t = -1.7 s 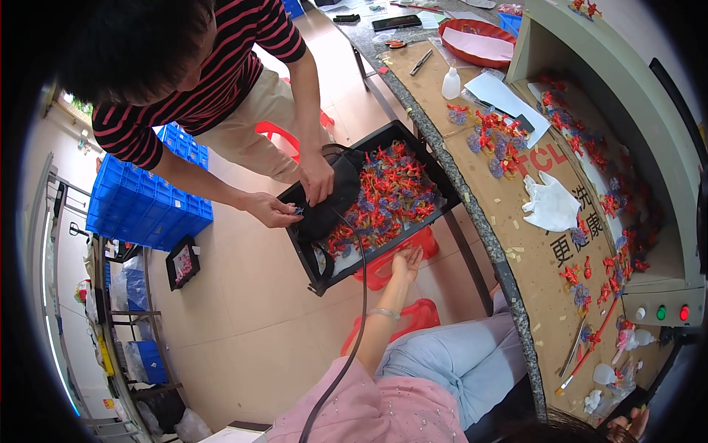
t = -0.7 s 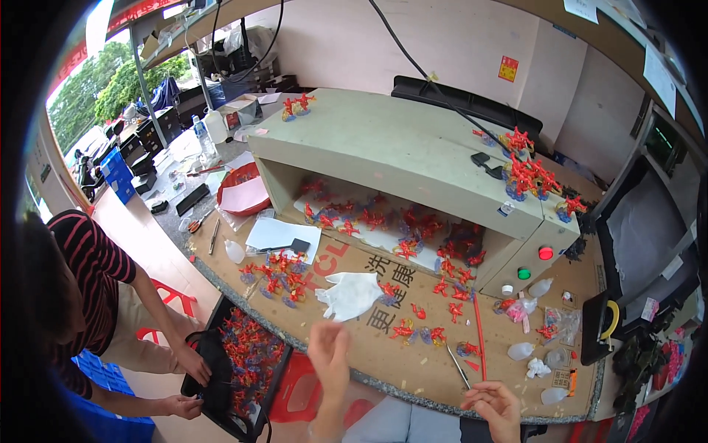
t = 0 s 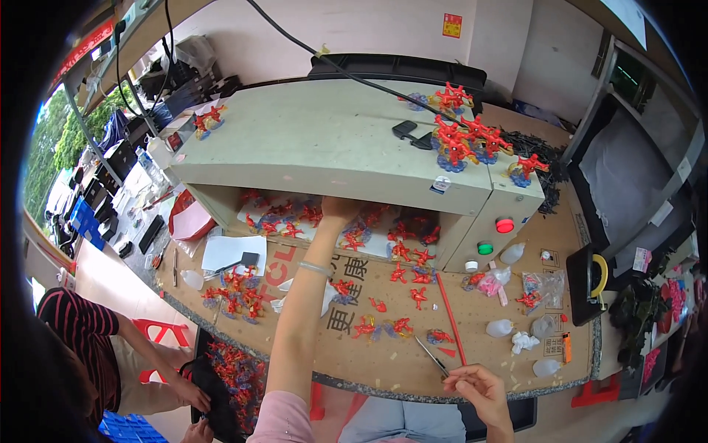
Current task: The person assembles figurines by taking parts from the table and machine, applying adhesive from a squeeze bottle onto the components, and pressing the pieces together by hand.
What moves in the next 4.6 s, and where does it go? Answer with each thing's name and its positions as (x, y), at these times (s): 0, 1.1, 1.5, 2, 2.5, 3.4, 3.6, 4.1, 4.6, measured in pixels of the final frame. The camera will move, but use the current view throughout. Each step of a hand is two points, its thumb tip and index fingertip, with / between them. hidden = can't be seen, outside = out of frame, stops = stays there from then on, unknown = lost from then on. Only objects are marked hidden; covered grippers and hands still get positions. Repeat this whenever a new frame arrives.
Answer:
red figurine with blue base: hidden (350, 343) (378, 396) (428, 394) (441, 399) outside outside outside (438, 394)
red plastic stool: (316, 401) (316, 401) (316, 401) (303, 397) (298, 401) (326, 414) (317, 421) (321, 405) (321, 405)
black bin of red figurines: (230, 388) (230, 388) (230, 388) (243, 386) (237, 393) (264, 410) (256, 414) (260, 402) (260, 402)
left hand: (366, 195)/(358, 186) (354, 345)/(348, 334) (375, 408)/(369, 395) (293, 413)/(292, 404) (287, 412)/(284, 404) (297, 427)/(292, 419) (298, 431)/(293, 424) (359, 422)/(362, 425) (428, 397)/(436, 381)
right hand: (458, 384)/(453, 373) (423, 373)/(433, 326) (384, 400)/(382, 383) (432, 388)/(427, 380) (449, 394)/(439, 384) outside outside outside (434, 408)/(442, 380)

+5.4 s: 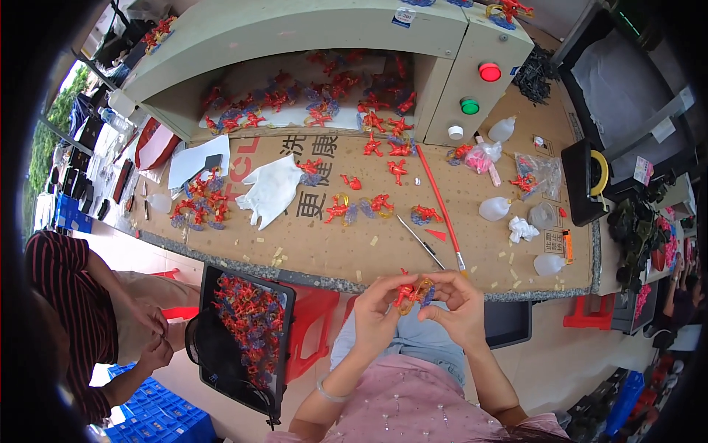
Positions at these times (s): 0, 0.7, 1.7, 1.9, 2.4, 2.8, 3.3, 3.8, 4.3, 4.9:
red figurine with blue base: (414, 295) (415, 283) (415, 306) (414, 306) (415, 306) (415, 297) (421, 308) (434, 300) (428, 295) (413, 293)
white squeeze bottle with yellow nozzle: (548, 264) (548, 264) (548, 264) (548, 264) (548, 264) (548, 264) (548, 264) (548, 264) (512, 291) (474, 297)
left hand: (408, 301)/(411, 277) (399, 290)/(409, 269) (401, 298)/(405, 298) (401, 296)/(410, 298) (399, 291)/(414, 297) (421, 306)/(414, 277) (426, 316)/(424, 292) (435, 309)/(433, 286) (428, 304)/(427, 280) (415, 303)/(415, 278)
right hand: (417, 315)/(426, 278) (412, 310)/(430, 278) (428, 290)/(422, 293) (428, 291)/(423, 294) (427, 292)/(424, 296) (430, 291)/(427, 288) (429, 283)/(430, 297) (531, 279)/(558, 277) (506, 293)/(516, 273) (467, 308)/(471, 285)

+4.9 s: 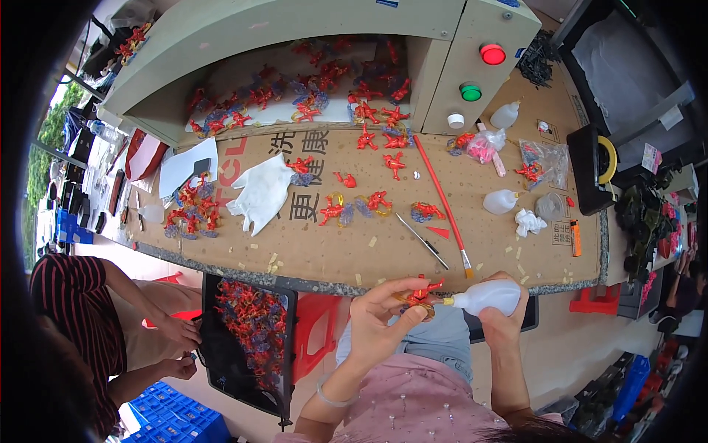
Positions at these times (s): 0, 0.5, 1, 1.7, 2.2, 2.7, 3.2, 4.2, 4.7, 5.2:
red figurine with blue base: (419, 298) (420, 301) (418, 302) (424, 289) (437, 290) (431, 304) (421, 301) (424, 310) stops
white squeeze bottle with yellow nozzle: (489, 298) (490, 304) (485, 320) (558, 277) (553, 250) stops
left hand: (422, 308)/(421, 280) (423, 312)/(423, 285) (423, 309)/(426, 287) (425, 303)/(417, 271) (434, 302)/(430, 267) (431, 313)/(427, 274) (424, 312)/(421, 274) (431, 325)/(425, 285) stops
right hand: (481, 311)/(483, 285) (481, 317)/(485, 293) (470, 329)/(485, 299) (557, 293)/(555, 266) (550, 256)/(564, 243) (444, 298)/(442, 292) (435, 300)/(436, 292) (439, 311)/(438, 306) (439, 306)/(438, 299) (436, 307)/(436, 299)

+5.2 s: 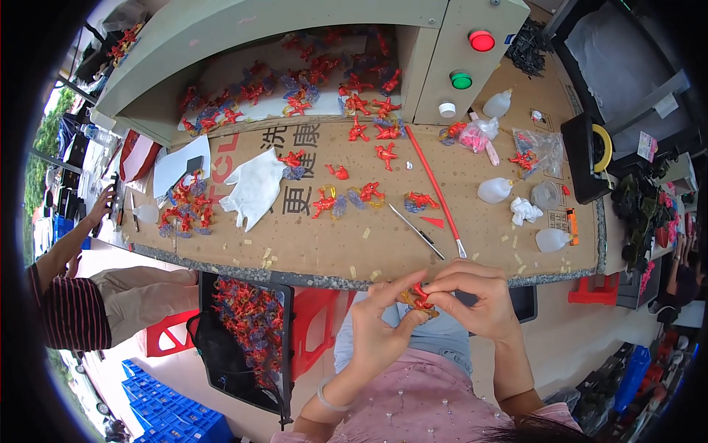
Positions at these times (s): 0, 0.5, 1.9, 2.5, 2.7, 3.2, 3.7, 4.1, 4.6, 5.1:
red figurine with blue base: (418, 298) (421, 298) (426, 300) (431, 299) (422, 292) (426, 287) (434, 276) (419, 268) stops
left hand: (425, 314)/(421, 274) (431, 313)/(424, 274) (433, 314)/(429, 274) (428, 311)/(433, 276) (430, 308)/(422, 268) (430, 306)/(424, 274) (434, 291)/(426, 274) (418, 285)/(406, 272) stops
right hand: (434, 297)/(433, 289) (435, 294)/(435, 289) (435, 290)/(434, 281) (447, 289)/(430, 276) (441, 288)/(430, 272) (440, 284)/(435, 269) (454, 274)/(449, 261) (447, 257)/(439, 244) (449, 260)/(441, 246) (443, 262)/(435, 247)

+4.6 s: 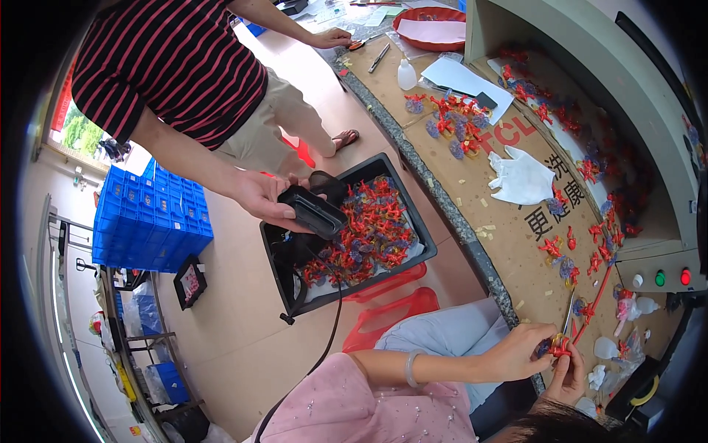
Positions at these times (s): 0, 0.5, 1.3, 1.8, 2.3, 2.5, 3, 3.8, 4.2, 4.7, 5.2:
red figurine with blue base: (553, 347) (554, 344) (576, 342) (570, 345) (567, 370) (564, 373) (574, 379) (571, 371) (566, 369) (570, 374) (569, 381)
black oblong case: (312, 213) (312, 213) (312, 213) (290, 255) hidden hidden hidden hidden hidden hidden hidden
left hand: (550, 356)/(551, 342) (553, 355)/(549, 342) (250, 243)/(277, 220) (284, 234)/(289, 224) unknown
right hand: (565, 357)/(569, 346) (563, 355)/(567, 343) (584, 348)/(585, 337) (581, 354)/(582, 347) (573, 378)/(577, 371) (569, 382)/(572, 374) (578, 387)/(580, 378) (576, 380)/(578, 370) (570, 377)/(572, 368) (575, 381)/(577, 372) (571, 387)/(575, 380)

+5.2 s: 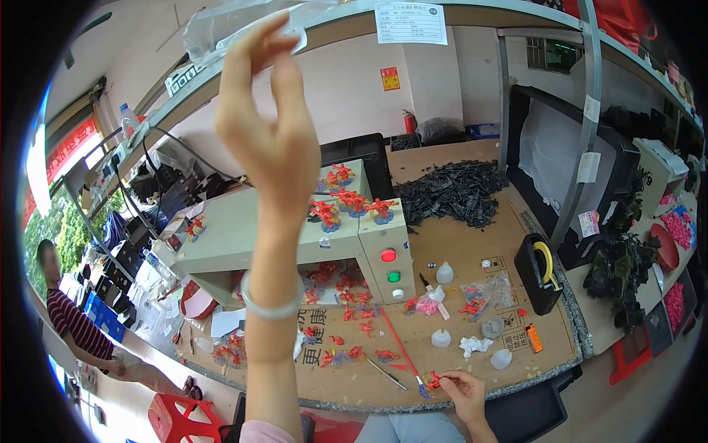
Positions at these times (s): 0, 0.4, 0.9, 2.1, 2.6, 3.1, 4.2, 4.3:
red figurine with blue base: (431, 384) (399, 379) (367, 405) (389, 402) (387, 403) (377, 402) stops
white squeeze bottle with yellow nozzle: (501, 359) (501, 359) (501, 359) (508, 354) (443, 394) (429, 399) (417, 406) (417, 407)
left hand: (269, 71)/(268, 22) (376, 394)/(370, 368) (371, 413)/(375, 404) (390, 408)/(391, 392) (388, 409)/(388, 393) (377, 409)/(376, 393) stops
right hand: (440, 383)/(438, 377) (415, 373)/(413, 367) (376, 402)/(373, 397) (501, 357)/(521, 342) (447, 402)/(447, 384) (422, 408)/(427, 392) (403, 416)/(413, 397) (403, 417)/(412, 397)

